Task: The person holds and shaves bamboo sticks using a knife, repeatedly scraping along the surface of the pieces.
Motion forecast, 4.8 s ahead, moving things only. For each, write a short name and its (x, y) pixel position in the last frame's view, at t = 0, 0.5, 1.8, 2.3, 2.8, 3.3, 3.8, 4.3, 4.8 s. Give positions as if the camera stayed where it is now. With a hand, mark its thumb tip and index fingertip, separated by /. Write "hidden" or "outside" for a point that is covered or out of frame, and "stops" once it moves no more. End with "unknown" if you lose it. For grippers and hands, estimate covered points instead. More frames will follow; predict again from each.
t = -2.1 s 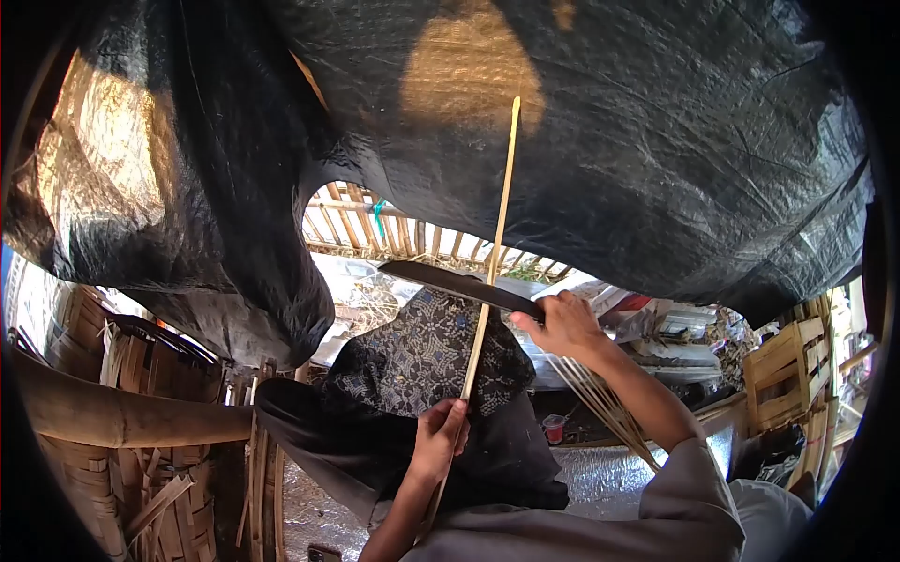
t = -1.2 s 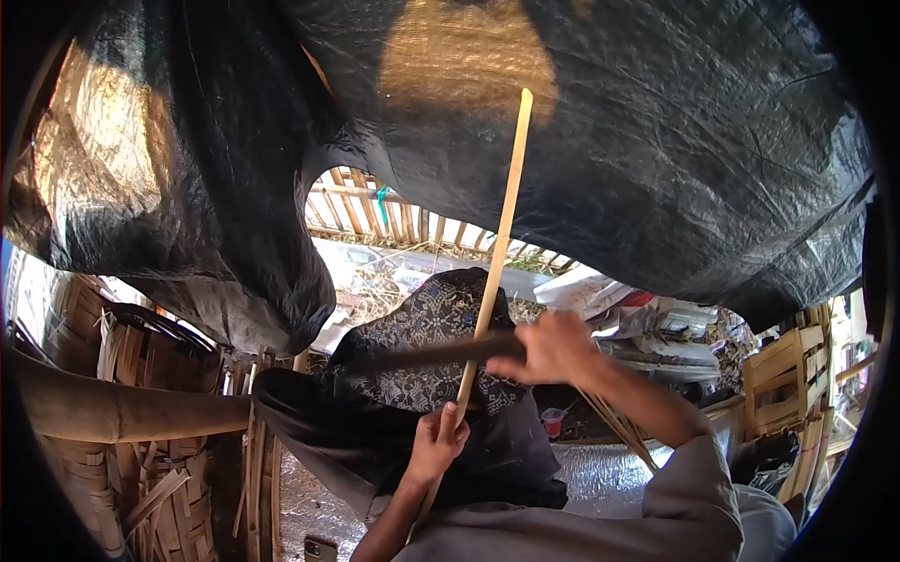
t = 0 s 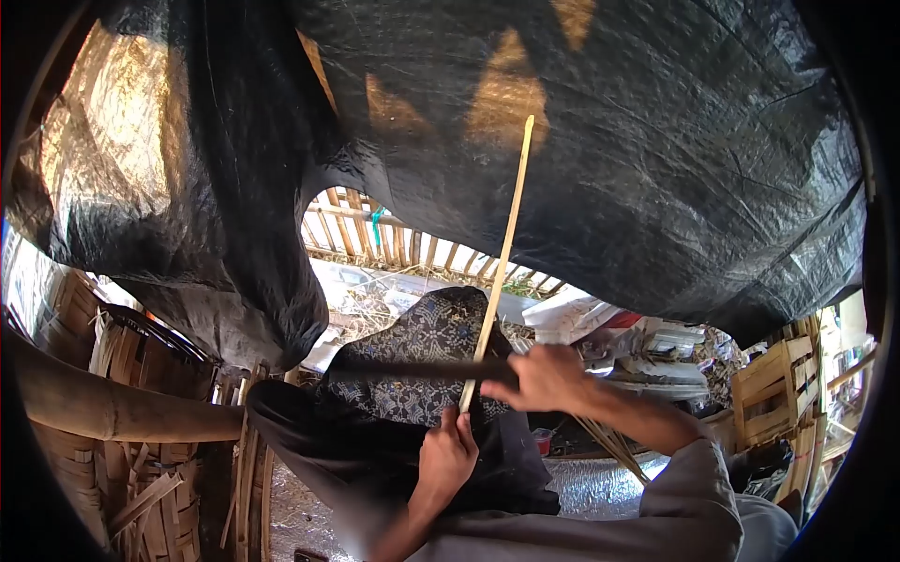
long flat bamboo strip: (485, 332) (488, 337) (484, 334) (486, 337) (483, 332) (482, 316) (478, 315) (474, 317) (472, 320)
large dark-bladed knife: (443, 371) (445, 375) (488, 273) (473, 307) (493, 284) (449, 396) (442, 359) (490, 233) (490, 228)
left hand: (465, 417)/(459, 420) (467, 419)/(456, 418) (458, 423)/(456, 427) (465, 424)/(455, 426) (459, 430)/(453, 430) (449, 423)/(456, 430) (434, 412)/(459, 436) (437, 412)/(462, 435) (439, 426)/(452, 444)
right hand: (486, 393)/(525, 375) (489, 396)/(524, 379) (512, 302)/(544, 310) (503, 332)/(539, 322) (509, 306)/(548, 313) (474, 412)/(510, 376) (482, 379)/(523, 363) (521, 270)/(542, 299) (519, 261)/(552, 283)

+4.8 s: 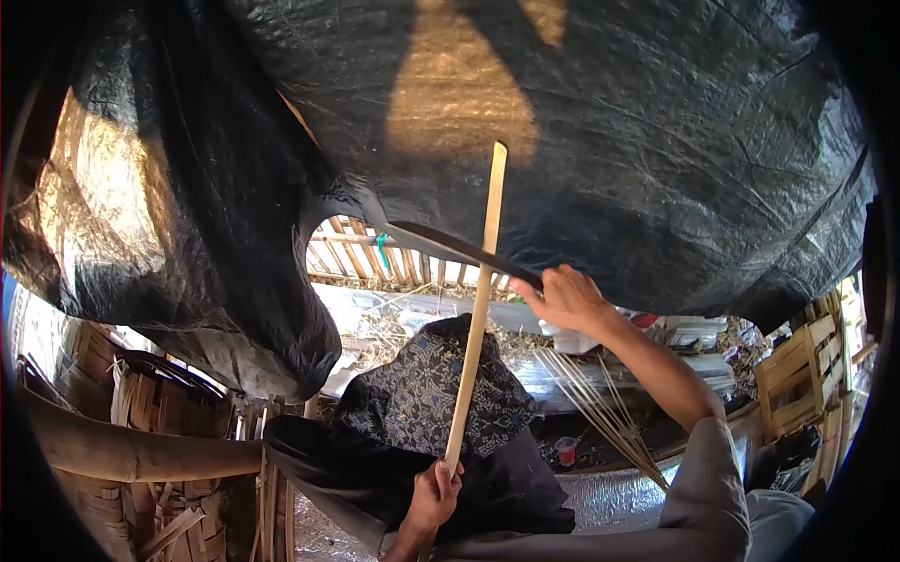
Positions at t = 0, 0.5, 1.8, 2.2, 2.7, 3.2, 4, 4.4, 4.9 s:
long flat bamboo strip: (472, 351) (479, 344) (478, 348) (469, 372) (465, 360) (467, 364) (452, 367) (449, 373) (433, 368)
large dark-bladed knife: (482, 257) (482, 233) (539, 196) (549, 347) (570, 468) hidden hidden hidden hidden
left hand: (444, 460)/(460, 474) (448, 467)/(455, 474) (449, 467)/(461, 476) (428, 451)/(460, 473) (428, 470)/(446, 473) (463, 458)/(454, 467) (428, 438)/(469, 456) (427, 439)/(452, 453) (428, 430)/(435, 442)
right hand: (513, 291)/(553, 307) (518, 260)/(560, 283) (554, 216)/(578, 243) (551, 356)/(566, 387) (525, 449)/(533, 456) (525, 458)/(532, 457) (531, 434)/(530, 438) (520, 430)/(520, 435) (555, 433)/(550, 438)

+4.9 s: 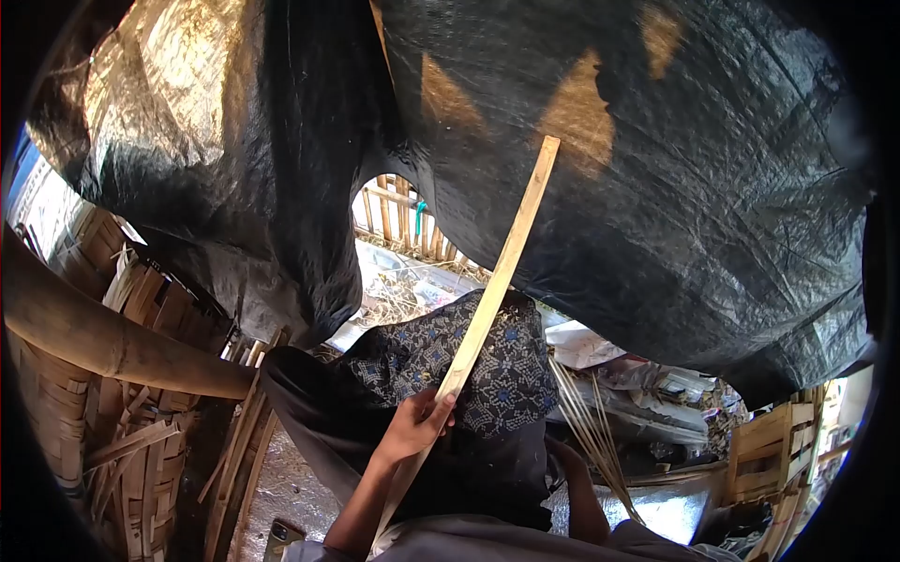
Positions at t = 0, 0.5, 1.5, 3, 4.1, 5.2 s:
long flat bamboo strip: (474, 337) (487, 324) (503, 334) (513, 322) (506, 310) (503, 316)
large dark-bladed knife: hidden (603, 376) (478, 344) (474, 365) (447, 356) (438, 367)
left hand: (455, 396)/(453, 410) (464, 389)/(478, 414) (478, 371)/(489, 408) (481, 372)/(490, 394) (446, 377)/(458, 392) (468, 380)/(470, 379)
right hand: (546, 435)/(539, 438) (602, 407)/(593, 395) (521, 400)/(536, 380) (522, 400)/(546, 383) (494, 382)/(524, 363) (485, 394)/(517, 371)

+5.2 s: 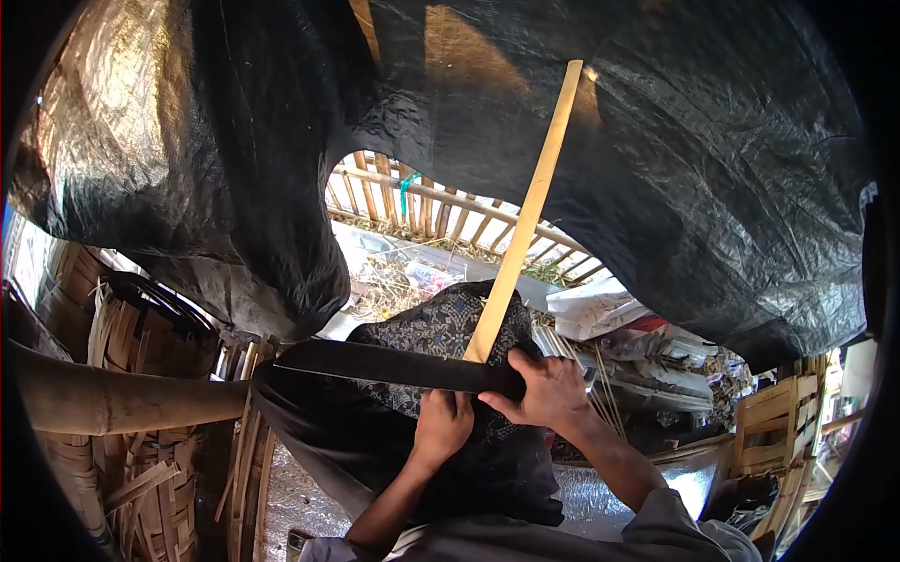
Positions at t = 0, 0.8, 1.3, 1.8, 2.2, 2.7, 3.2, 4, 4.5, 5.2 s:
long flat bamboo strip: (496, 306) (482, 332) (486, 320) (495, 317) (498, 317) (500, 318) (498, 322) (495, 325) (494, 323) (491, 332)
large dark-bladed knife: (429, 371) (431, 371) (435, 401) (451, 395) (445, 405) (463, 395) (463, 412) (494, 269) (490, 268) (473, 382)
left hand: (463, 383)/(466, 380) (464, 384)/(473, 405) (464, 389)/(472, 406) (471, 391)/(478, 412) (468, 390)/(476, 411) (471, 386)/(479, 413) (471, 392)/(479, 418) stops
right hand: (483, 398)/(517, 367) (485, 407)/(513, 373) (499, 415)/(532, 393) (506, 397)/(538, 363) (503, 411)/(538, 381) (521, 390)/(551, 359) (515, 406)/(543, 370) (542, 325)/(564, 314) (533, 322)/(549, 325) (531, 390)/(546, 354)

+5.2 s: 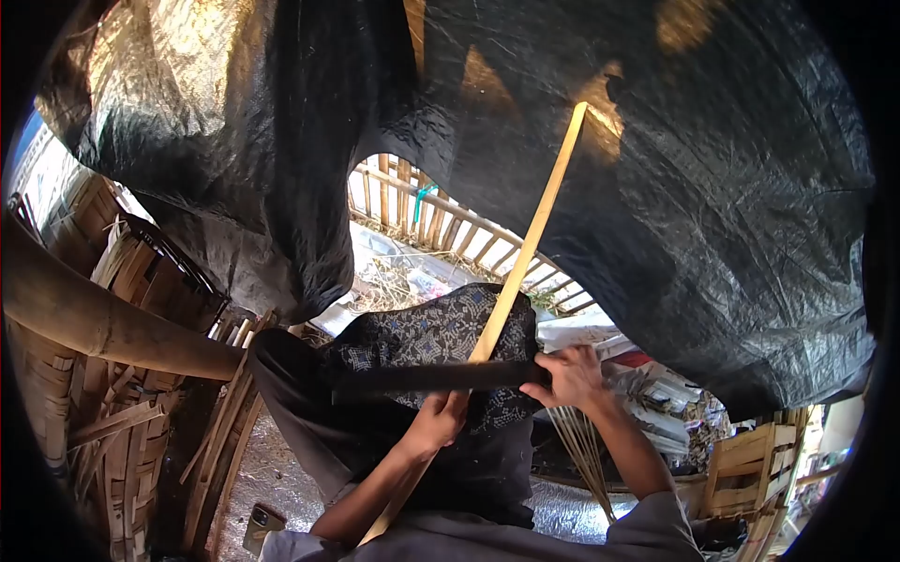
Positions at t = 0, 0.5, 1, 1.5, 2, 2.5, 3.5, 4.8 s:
long flat bamboo strip: (494, 326) (496, 323) (497, 315) (497, 312) (499, 303) (499, 303) (489, 312) (495, 304)
large dark-bladed knife: (467, 375) (476, 387) (481, 366) (488, 345) (504, 318) (487, 322) (534, 222) (482, 360)
left hand: (464, 378)/(466, 406) (465, 384)/(463, 412) (457, 384)/(454, 417) (456, 389)/(456, 420) (452, 389)/(454, 423) (448, 395)/(451, 424) (448, 390)/(445, 421) (456, 380)/(457, 386)
right hand: (520, 388)/(537, 359) (533, 383)/(550, 360) (538, 369)/(555, 346) (545, 359)/(562, 341) (553, 342)/(571, 336) (533, 339)/(562, 331) (560, 265)/(575, 284) (524, 398)/(545, 377)

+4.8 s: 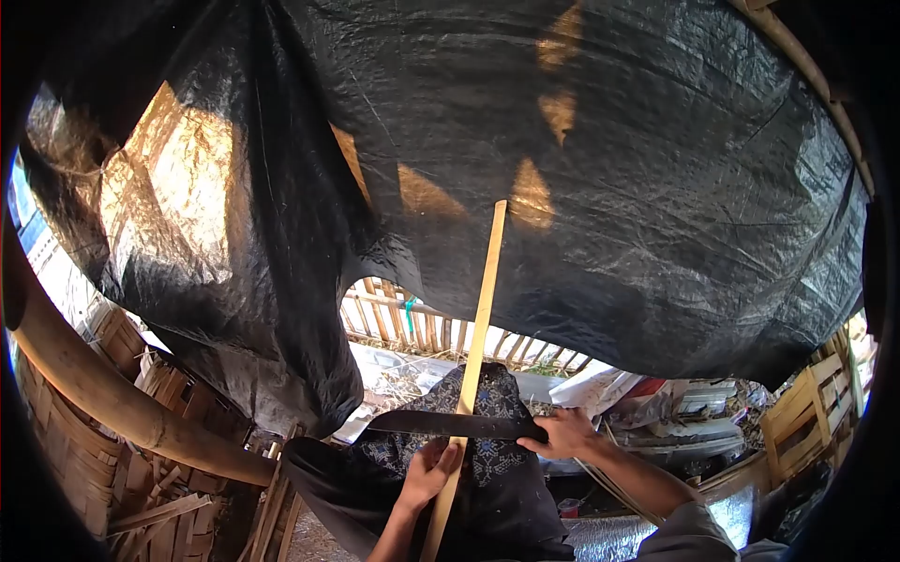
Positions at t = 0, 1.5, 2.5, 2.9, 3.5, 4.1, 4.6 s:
large dark-bladed knife: (478, 426) (464, 397) (433, 449) (474, 356) (456, 436) (473, 400) (463, 428)
left hand: (454, 443)/(459, 450) (466, 422)/(468, 443) (468, 438)/(476, 460) (469, 433)/(472, 461) (467, 435)/(471, 462) (460, 433)/(464, 467) (464, 435)/(469, 469)
right hand: (521, 446)/(539, 426) (504, 423)/(517, 416) (474, 457)/(493, 427) (512, 378)/(529, 373) (504, 443)/(523, 428) (515, 420)/(533, 409) (509, 437)/(532, 417)

